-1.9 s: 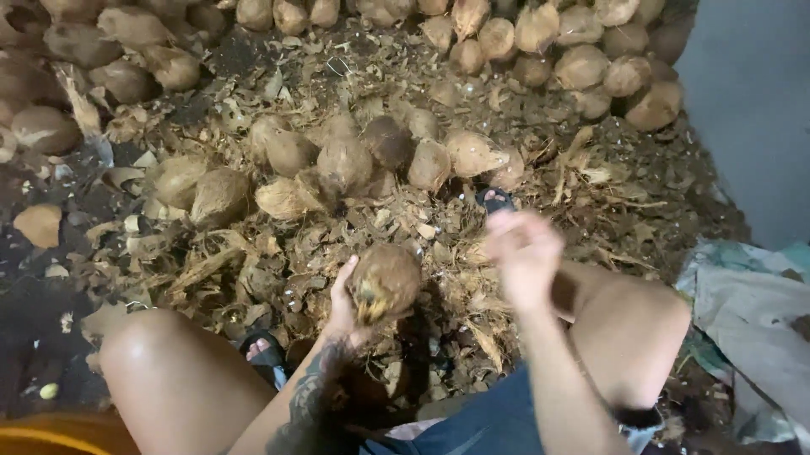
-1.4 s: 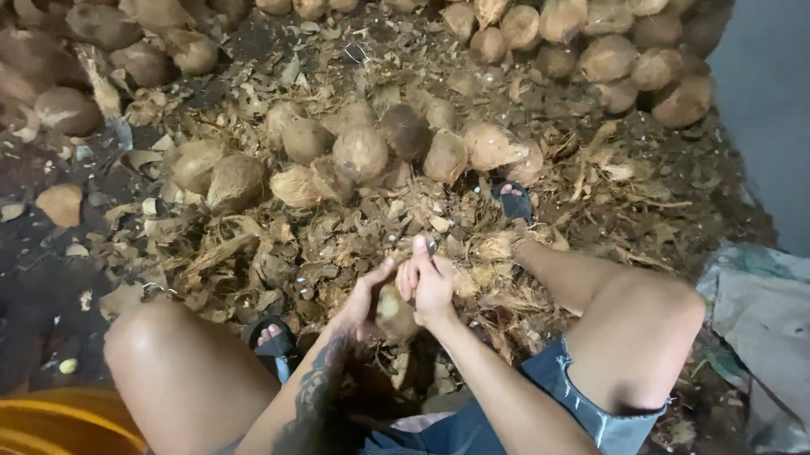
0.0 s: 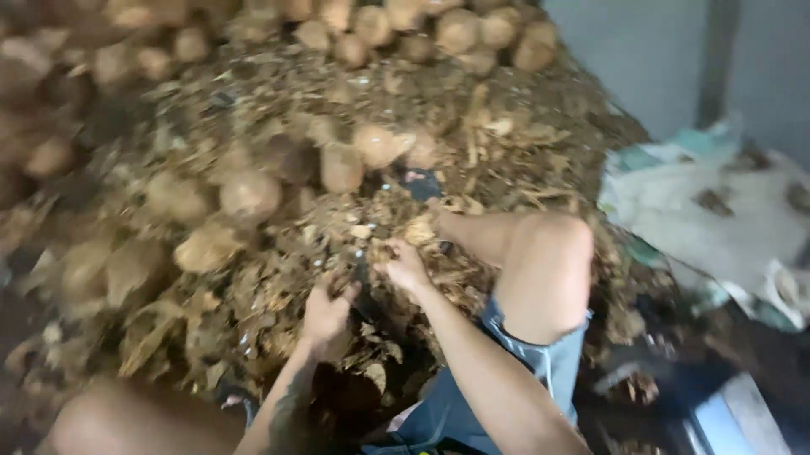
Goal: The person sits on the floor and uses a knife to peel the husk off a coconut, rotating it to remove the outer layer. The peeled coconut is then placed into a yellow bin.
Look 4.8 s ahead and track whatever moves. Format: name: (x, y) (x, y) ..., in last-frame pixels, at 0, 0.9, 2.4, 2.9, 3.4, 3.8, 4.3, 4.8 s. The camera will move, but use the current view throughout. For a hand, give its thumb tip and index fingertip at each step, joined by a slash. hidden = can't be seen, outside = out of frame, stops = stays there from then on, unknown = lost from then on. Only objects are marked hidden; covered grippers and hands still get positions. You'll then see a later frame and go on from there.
brown fibrous coconut: hidden hidden hidden (323, 327) (320, 319) (305, 312) (271, 336) (280, 345)
curved knife with pink-banded handle: (364, 291) (364, 291) (364, 291) (364, 291) (368, 295) (357, 285) (346, 309) (339, 298)
tuft of coconut husk fibers: (380, 255) (608, 201) hidden hidden hidden hidden hidden hidden
left hand: (358, 282)/(351, 274) (593, 211)/(581, 193) (472, 152)/(468, 131) (259, 331)/(264, 327) (346, 342)/(312, 300) (314, 310)/(295, 285) (231, 321)/(272, 309) (244, 326)/(260, 312)
right hand: (373, 267)/(383, 242) (608, 211)/(634, 207) (527, 150)/(531, 146) (387, 284)/(379, 284) (398, 338)/(388, 302) (369, 313)/(367, 295) (355, 351)/(354, 345) (327, 326)/(340, 329)

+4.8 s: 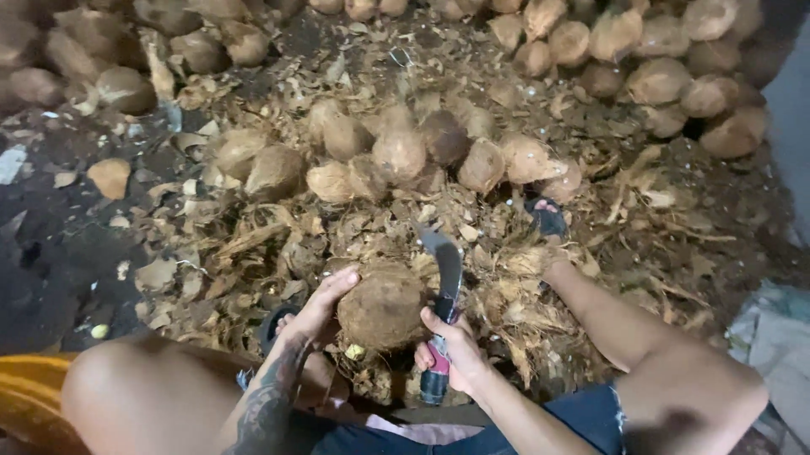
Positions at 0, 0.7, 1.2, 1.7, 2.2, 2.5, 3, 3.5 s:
brown fibrous coconut: (381, 307) (378, 297) (366, 288) (355, 287) (346, 290) (353, 290) (360, 289) (366, 298)
curved knife with pink-banded handle: (447, 293) (449, 286) (446, 289) (516, 356) (491, 370) (413, 328) (421, 338) (432, 331)
left hand: (356, 273)/(365, 265) (344, 258)/(372, 257) (329, 265)/(362, 263) (323, 270)/(346, 267) (312, 281)/(317, 269) (324, 272)/(345, 270) (330, 283)/(332, 271) (342, 280)/(357, 274)
right hand: (423, 312)/(428, 319) (425, 306)/(424, 285) (418, 322)/(414, 319) (431, 380)/(430, 404) (456, 401)/(452, 398) (414, 386)/(415, 398) (410, 384)/(415, 395) (420, 366)/(429, 370)

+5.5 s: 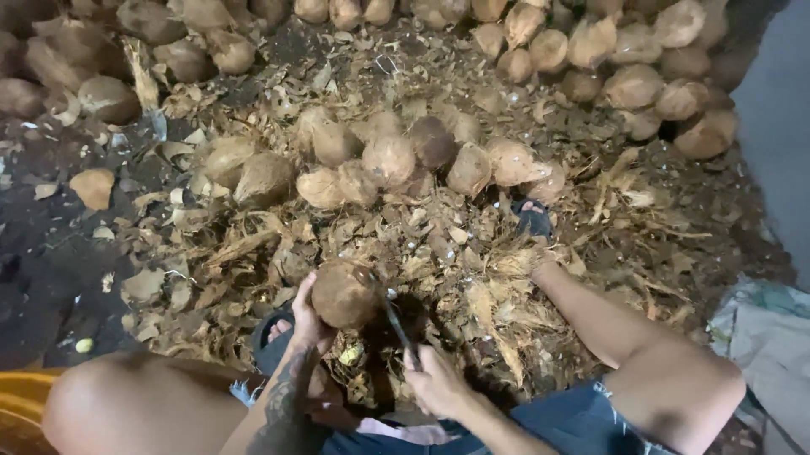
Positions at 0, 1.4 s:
curved knife with pink-banded handle: (400, 329) (475, 318)
right hand: (408, 373)/(410, 379) (433, 377)/(432, 382)

